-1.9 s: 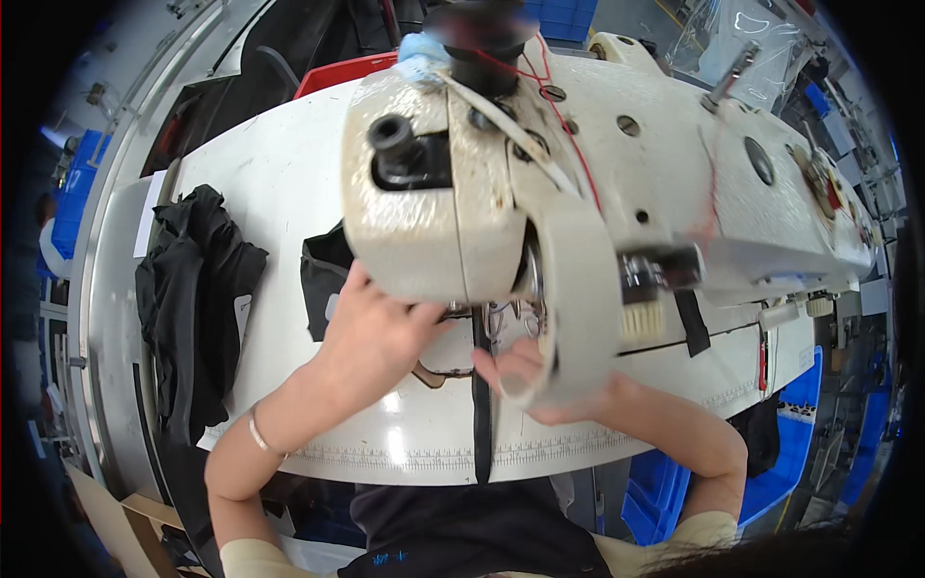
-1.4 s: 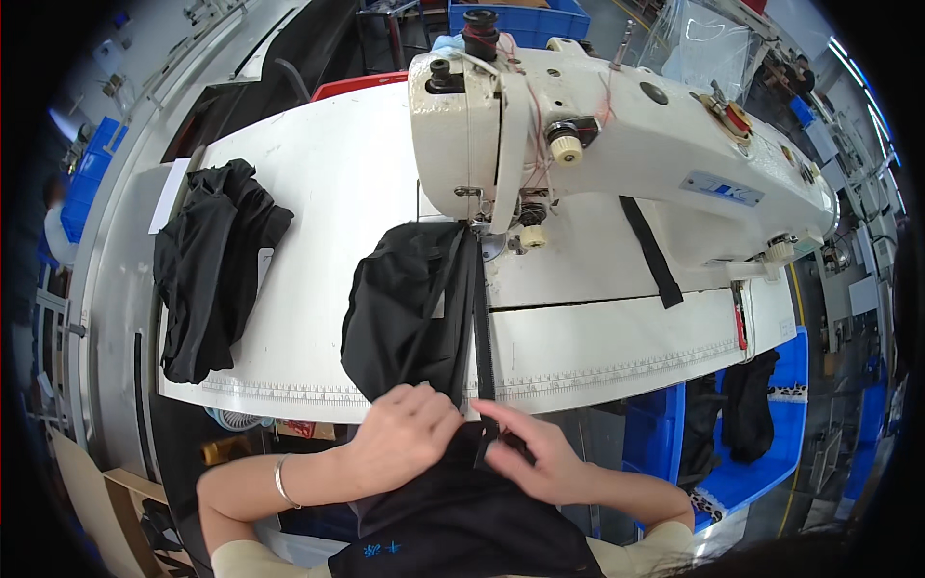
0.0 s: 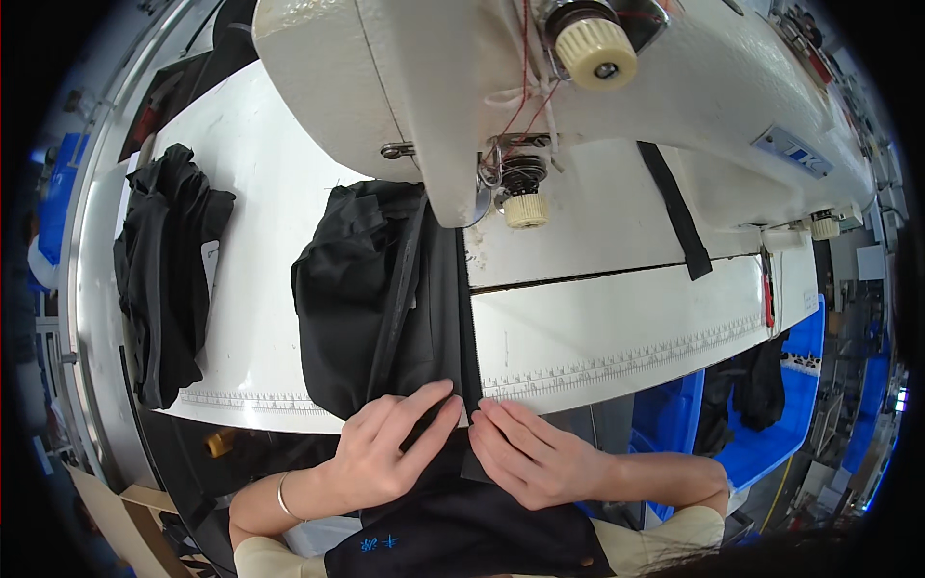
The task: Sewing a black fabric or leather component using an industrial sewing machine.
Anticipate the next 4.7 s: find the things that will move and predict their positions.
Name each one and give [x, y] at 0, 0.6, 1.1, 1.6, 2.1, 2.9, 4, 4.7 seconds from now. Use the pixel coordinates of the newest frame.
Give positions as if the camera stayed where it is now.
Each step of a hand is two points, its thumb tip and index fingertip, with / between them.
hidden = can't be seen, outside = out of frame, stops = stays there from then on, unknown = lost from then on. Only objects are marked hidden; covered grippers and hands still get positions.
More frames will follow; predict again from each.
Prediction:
black fabric pouch: [379, 301] [383, 301] [385, 299] hidden hidden hidden [329, 275] [258, 297]
black zipper tape: [470, 340] [470, 331] [466, 311] [464, 333] hidden hidden hidden [438, 342]
left hand: [422, 438]/[446, 403] [434, 438]/[460, 407] [439, 417]/[461, 389] [430, 309]/[446, 275] [399, 292]/[421, 275] [412, 292]/[440, 264] [402, 348]/[425, 295] [395, 311]/[355, 221]
right hand: [501, 456]/[488, 429] [496, 460]/[486, 431] [503, 451]/[487, 422] [476, 340]/[463, 314] [482, 337]/[473, 309] [476, 304]/[488, 293] [470, 455]/[421, 437] [419, 272]/[417, 270]

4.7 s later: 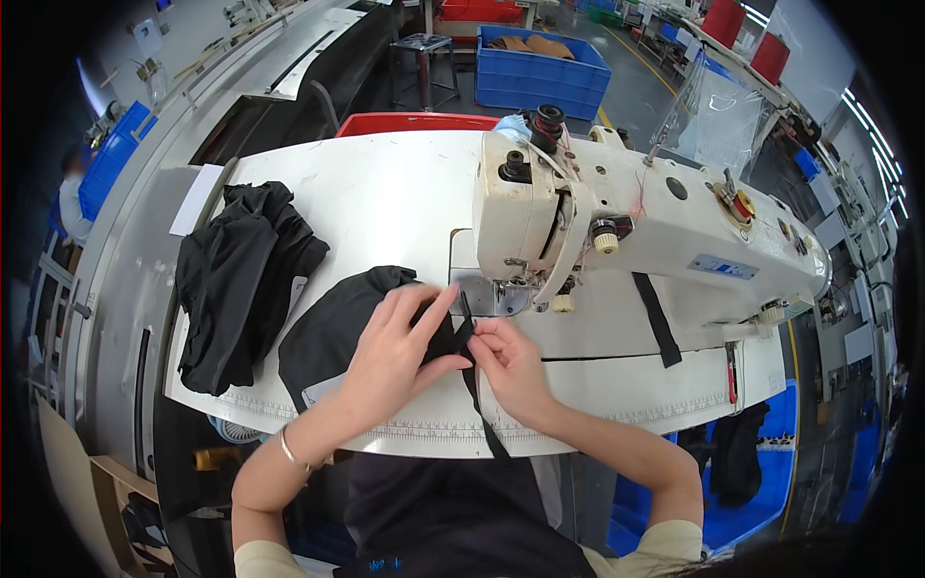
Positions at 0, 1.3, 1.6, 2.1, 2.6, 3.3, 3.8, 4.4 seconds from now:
black fabric pouch: [347, 329] [371, 265] [386, 269] [410, 272] [374, 303] [373, 294] [349, 303] [344, 318]
black zipper tape: [477, 393] [482, 406] [496, 373] [495, 412] [495, 412] [497, 390] [493, 403] [493, 409]
left hand: [456, 362]/[448, 294] [476, 281]/[492, 244] [356, 356]/[367, 324] [414, 298]/[412, 263] [459, 363]/[466, 321] [444, 331]/[460, 302] [447, 348]/[462, 331] [441, 362]/[461, 337]
right hand: [471, 341]/[468, 340] [524, 373]/[498, 348] [500, 477]/[475, 457] [429, 319]/[431, 297] [449, 361]/[447, 345] [498, 364]/[495, 332] [508, 375]/[501, 363] [498, 377]/[498, 358]

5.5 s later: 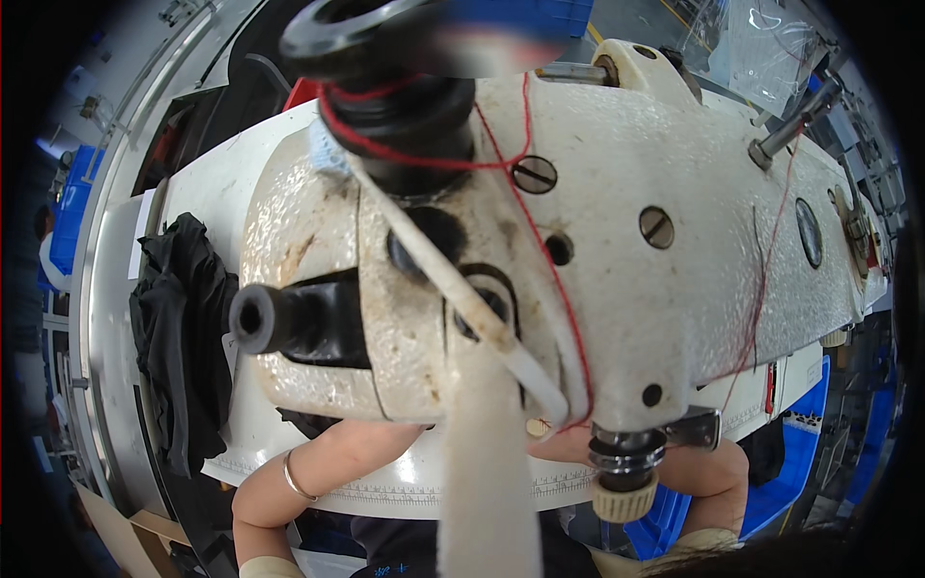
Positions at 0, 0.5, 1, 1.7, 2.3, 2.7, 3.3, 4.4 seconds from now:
black fabric pouch: [306, 422] [307, 395] [286, 333] [307, 342] [322, 338] [335, 349] [312, 379] [312, 351]
black zipper tape: hidden [475, 464] [474, 461] [465, 459] [462, 451] [461, 458] [462, 451] [465, 429]
left hand: [422, 399]/[449, 374] [442, 405]/[455, 377] [425, 387]/[446, 365] [432, 387]/[458, 363] [434, 397]/[458, 366] [434, 399]/[441, 373] [425, 404]/[457, 375] [436, 388]/[453, 366]
right hand: [473, 414]/[476, 395] [499, 424]/[499, 416] [501, 415]/[496, 396] [504, 409]/[495, 395] [520, 398]/[510, 393] [519, 398]/[491, 374] [507, 422]/[489, 404] [505, 416]/[490, 391]

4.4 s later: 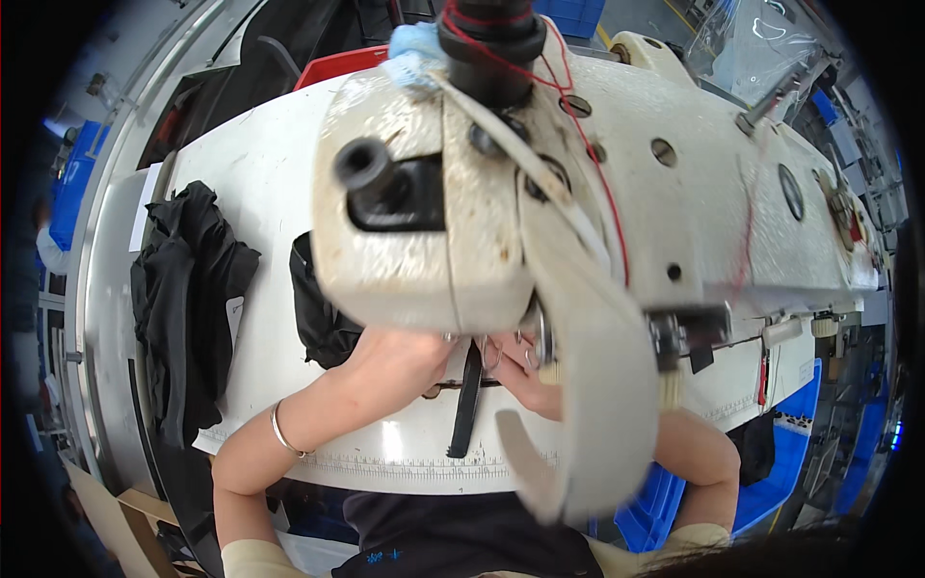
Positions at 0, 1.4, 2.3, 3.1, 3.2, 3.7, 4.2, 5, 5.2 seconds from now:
black fabric pouch: [318, 318] [406, 381] [407, 383] [360, 381] hidden hidden hidden [353, 356] [337, 284]
black zipper tape: [467, 402] [486, 414] [487, 419] hidden hidden hidden hidden hidden hidden
left hand: [441, 358]/[458, 338] [452, 482]/[460, 466] [452, 480]/[470, 456] [449, 401]/[471, 375] [448, 389]/[471, 362] [429, 381]/[456, 358] [431, 385]/[462, 365] [442, 377]/[469, 354] [436, 352]/[461, 331]
right hand: [506, 392]/[492, 366] [511, 477]/[501, 462] [512, 484]/[504, 466] [503, 397]/[488, 383] [504, 389]/[498, 375] [505, 376]/[509, 366] [509, 387]/[504, 367] [515, 369]/[492, 352] [514, 363]/[495, 342]

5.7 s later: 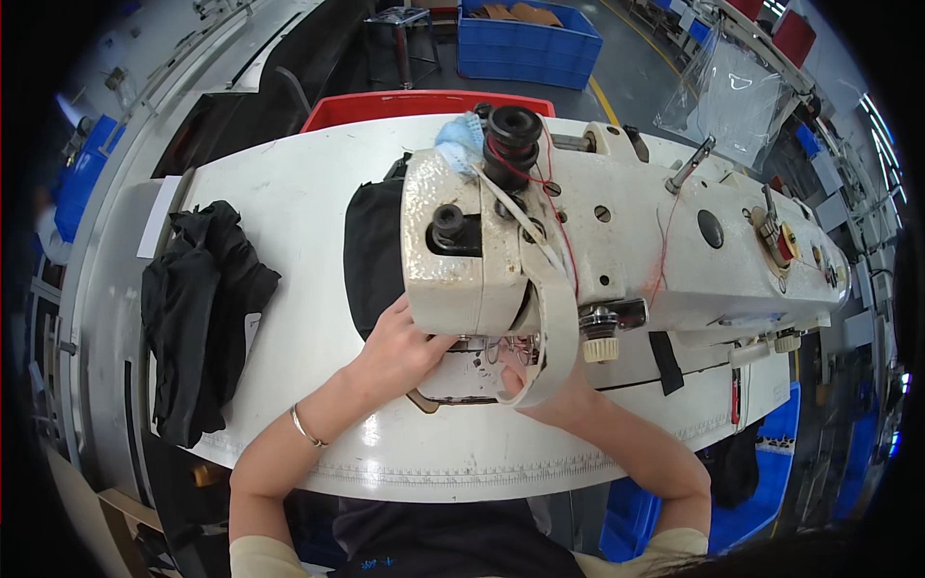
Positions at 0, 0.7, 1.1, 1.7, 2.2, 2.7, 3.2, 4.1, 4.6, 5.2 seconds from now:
black fabric pouch: [376, 253] [395, 501] [692, 475] [685, 489] stops
pile of black fabric pouches: [202, 315] [202, 315] [202, 315] [202, 315] [202, 315] [201, 302] [167, 304] [221, 300] [214, 289] [214, 289]
black fabric pouch: hidden hidden hidden hidden [171, 345] [194, 318] [167, 343] [271, 349] [357, 381] [326, 394]
left hand: [437, 345]/[458, 324] outside/[513, 572] [456, 474]/[475, 458] [436, 482]/[440, 472] [142, 478]/[136, 461] [215, 358]/[181, 306] [209, 377]/[159, 346] [200, 384]/[172, 315] [396, 422]/[383, 392] [322, 341]/[320, 333]
right hand: [510, 371]/[504, 356] [435, 499]/[417, 437] [680, 505]/[699, 476] [670, 487]/[679, 469] [204, 461]/[176, 417] [213, 276]/[207, 281] [182, 269]/[179, 279] [305, 418]/[280, 379] [350, 496]/[335, 462] [382, 409]/[358, 378]

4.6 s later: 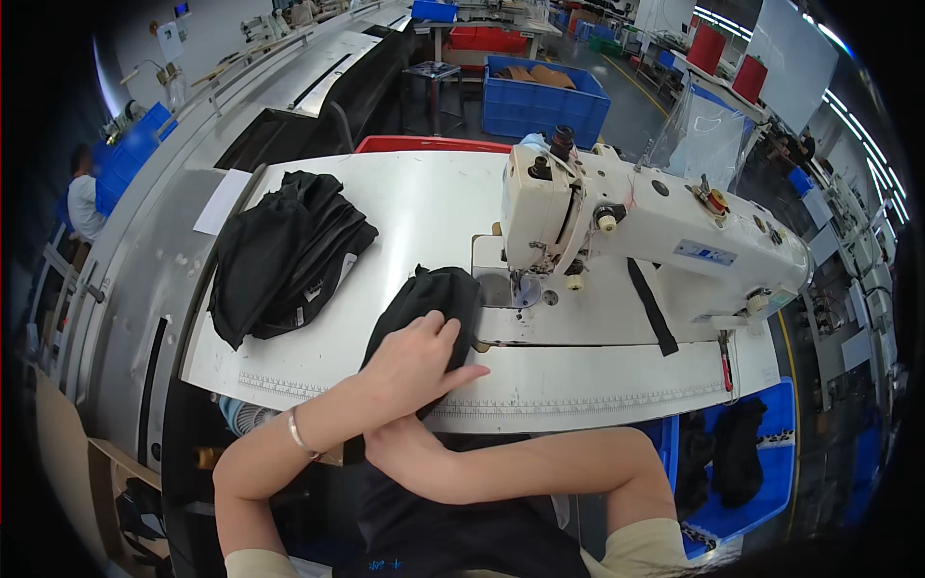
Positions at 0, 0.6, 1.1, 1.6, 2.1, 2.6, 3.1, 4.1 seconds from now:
black fabric pouch: [426, 321] [402, 326] [462, 333] [466, 333] [469, 302] stops
black zipper tape: [652, 306] [652, 306] [652, 306] [609, 345] [559, 386] [505, 423] [507, 425] [489, 463]
left hand: [453, 359]/[444, 335] [411, 276]/[412, 268] [487, 275]/[502, 259] [483, 265]/[499, 249] [458, 286]/[467, 293] [514, 416]/[529, 413] [495, 424]/[502, 400] [481, 473]/[481, 463]
right hand: [392, 446]/[382, 412] [433, 363]/[417, 334] [504, 409]/[487, 376] [503, 383]/[491, 366] [632, 262]/[633, 250] [538, 437]/[558, 387] [518, 433]/[523, 412] [515, 469]/[511, 443]

